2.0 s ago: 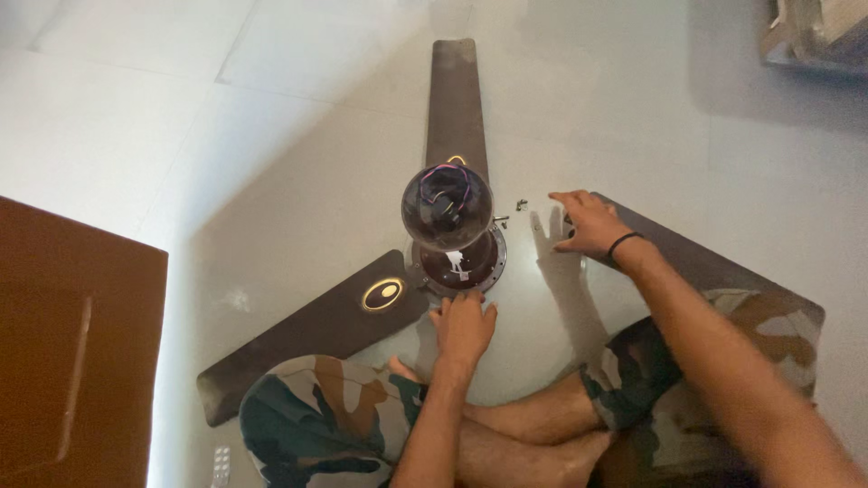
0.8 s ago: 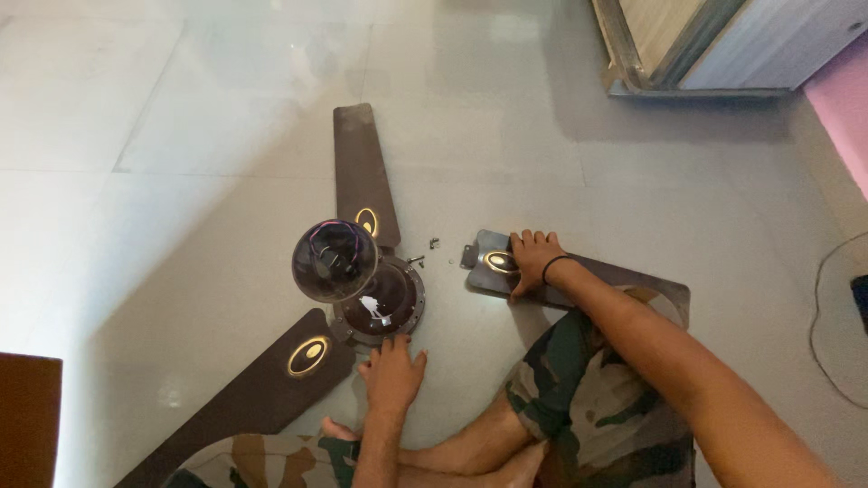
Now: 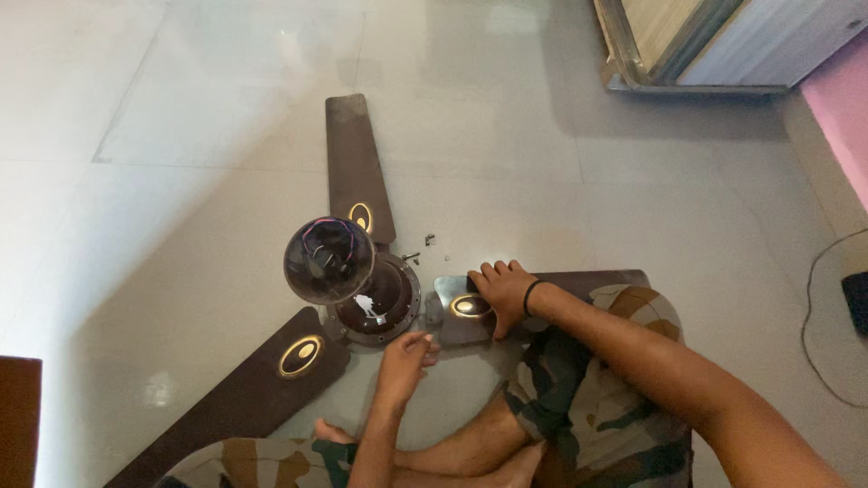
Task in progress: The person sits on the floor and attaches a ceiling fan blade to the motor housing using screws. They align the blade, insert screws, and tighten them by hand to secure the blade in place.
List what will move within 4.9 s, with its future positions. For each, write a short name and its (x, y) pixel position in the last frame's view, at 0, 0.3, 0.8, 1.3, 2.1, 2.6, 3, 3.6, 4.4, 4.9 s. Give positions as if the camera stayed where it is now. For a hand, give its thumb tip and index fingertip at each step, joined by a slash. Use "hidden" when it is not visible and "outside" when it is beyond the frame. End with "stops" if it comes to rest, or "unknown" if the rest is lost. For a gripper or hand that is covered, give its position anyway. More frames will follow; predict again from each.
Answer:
small metal washer: (446, 259) (446, 259) (446, 259) (446, 259) (446, 259) (446, 259) (443, 257) (446, 250) (430, 238) (448, 235)
left hand: (429, 338)/(431, 335) (432, 343)/(432, 349) (437, 352)/(434, 347) (446, 366)/(438, 357) (391, 349)/(369, 336) stops
right hand: (502, 344)/(473, 274) (502, 348)/(464, 281) (488, 352)/(453, 278) (482, 367)/(439, 301) (476, 349)/(448, 288) (450, 276)/(448, 257) (446, 260)/(446, 258) (449, 245)/(451, 242) (431, 242)/(432, 236) (451, 225)/(455, 225)

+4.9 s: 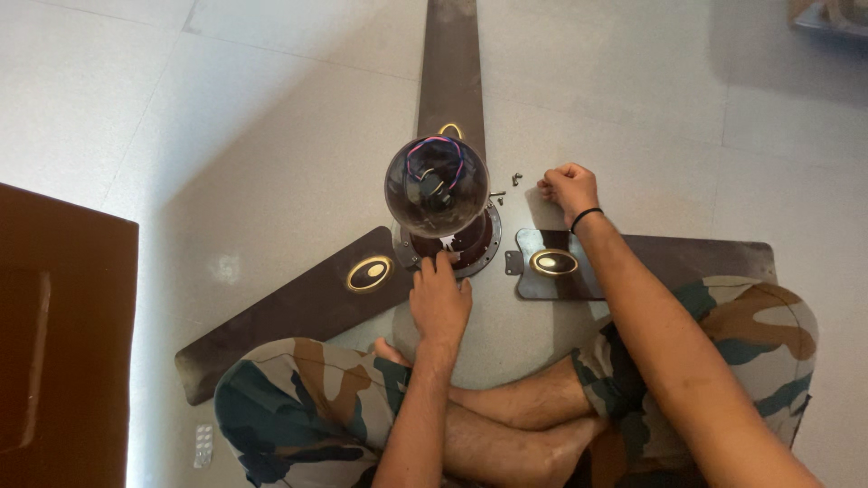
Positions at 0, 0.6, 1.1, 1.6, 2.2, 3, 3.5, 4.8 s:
small metal washer: (541, 184) (541, 237) (515, 300) (513, 292) (516, 289) (514, 282) (515, 286) (511, 240)
left hand: (467, 283)/(449, 260) (509, 295)/(508, 285) (511, 299)/(530, 297) (507, 293)/(523, 294) (510, 293)/(524, 288) (504, 285)/(510, 288) (503, 285)/(514, 288) (511, 311)/(519, 311)
right hand: (547, 175)/(551, 176) (547, 243)/(544, 239) (520, 304)/(517, 294) (518, 296)/(514, 287) (530, 288)/(517, 285) (521, 287)/(519, 279) (522, 292)/(520, 282) (517, 247)/(514, 236)

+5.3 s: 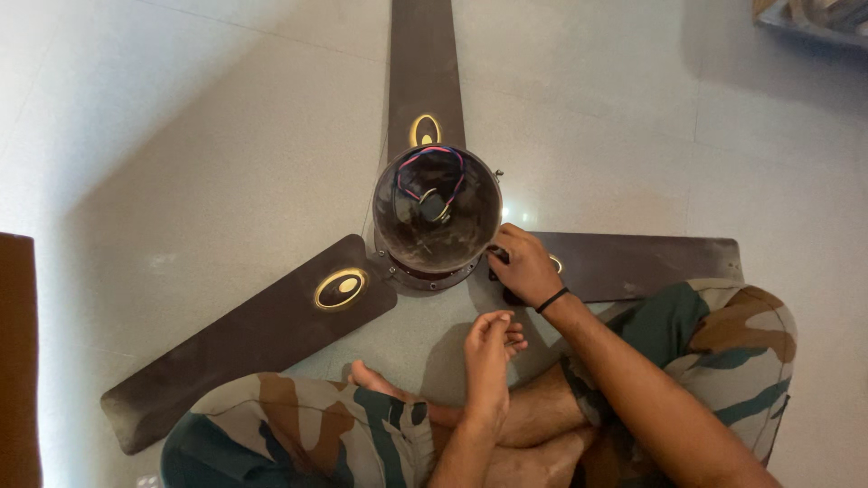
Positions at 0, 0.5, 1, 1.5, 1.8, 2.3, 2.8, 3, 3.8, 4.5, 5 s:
left hand: (502, 315)/(514, 315) (504, 316)/(517, 316) (504, 317)/(516, 316) (504, 318)/(516, 316) (505, 317)/(517, 317) (503, 318)/(516, 317) (504, 319)/(517, 318) (503, 318)/(517, 317) (497, 316)/(509, 312) (491, 316)/(492, 293) (497, 313)/(502, 305)
right hand: (486, 255)/(481, 240) (486, 255)/(485, 239) (485, 253)/(483, 240) (486, 256)/(484, 238) (485, 255)/(481, 238) (486, 254)/(481, 243) (485, 256)/(480, 241) (484, 256)/(479, 241) (485, 254)/(485, 235) (514, 338)/(510, 318) (511, 323)/(511, 311)

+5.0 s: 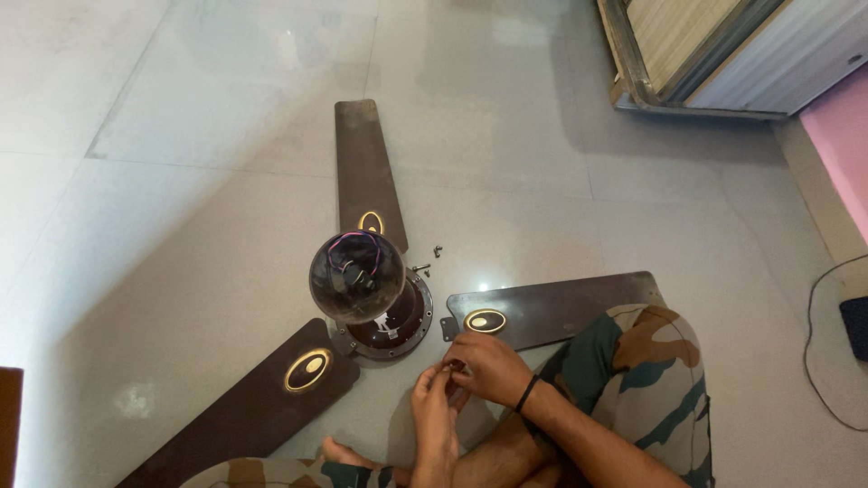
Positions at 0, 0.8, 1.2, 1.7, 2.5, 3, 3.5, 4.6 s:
left hand: (444, 370)/(449, 362) (425, 366)/(433, 362) (420, 369)/(427, 363) (429, 361)/(429, 351) stops
right hand: (451, 375)/(449, 364) (433, 372)/(430, 360) (429, 375)/(423, 361) (434, 359)/(434, 349) (419, 328)/(413, 317) stops

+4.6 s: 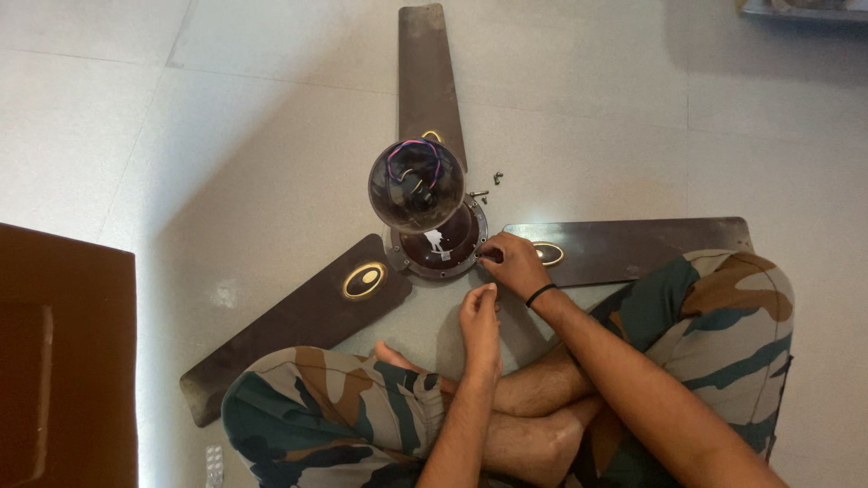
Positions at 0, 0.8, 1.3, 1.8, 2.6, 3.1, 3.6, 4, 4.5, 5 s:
left hand: (491, 288)/(497, 288) (471, 281)/(460, 270) (476, 270)/(467, 257) (474, 266)/(469, 253) (473, 264)/(466, 258) (473, 263)/(466, 257) (472, 264)/(465, 258) (471, 264)/(466, 257) (472, 265)/(464, 258) (463, 267)/(451, 268)
right hand: (482, 260)/(481, 252) (484, 261)/(482, 246) (481, 259)/(477, 249) (480, 258)/(476, 252) (479, 258)/(476, 249) (478, 256)/(475, 249) (478, 257)/(474, 250) (478, 257)/(474, 250) (476, 258)/(475, 250) (495, 240)/(494, 231)

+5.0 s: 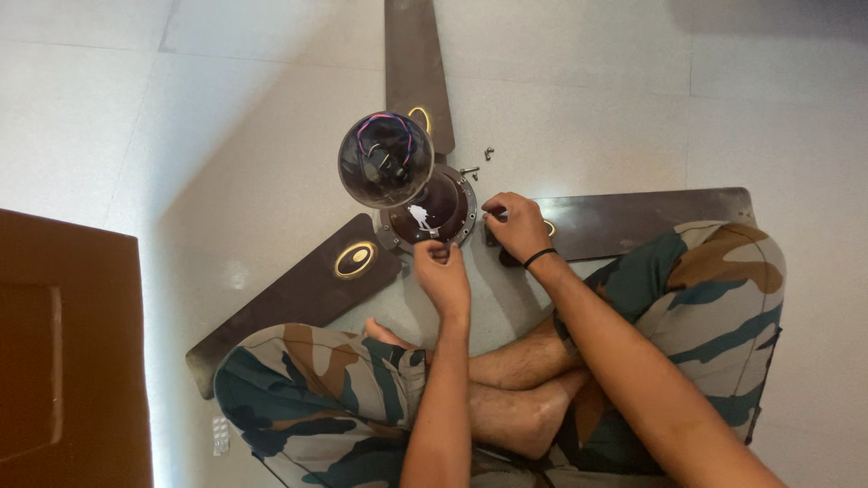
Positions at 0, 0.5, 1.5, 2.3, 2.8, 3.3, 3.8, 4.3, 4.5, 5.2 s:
left hand: (455, 245)/(443, 246) (455, 244)/(447, 245) (458, 244)/(450, 244) (458, 244)/(451, 244) (457, 244)/(450, 243) (461, 244)/(458, 236) stops
right hand: (487, 216)/(486, 207) (483, 225)/(472, 205) (481, 225)/(471, 211) (475, 220)/(472, 213) (473, 220)/(471, 213) (477, 230)/(477, 219) (475, 231)/(470, 224) stops

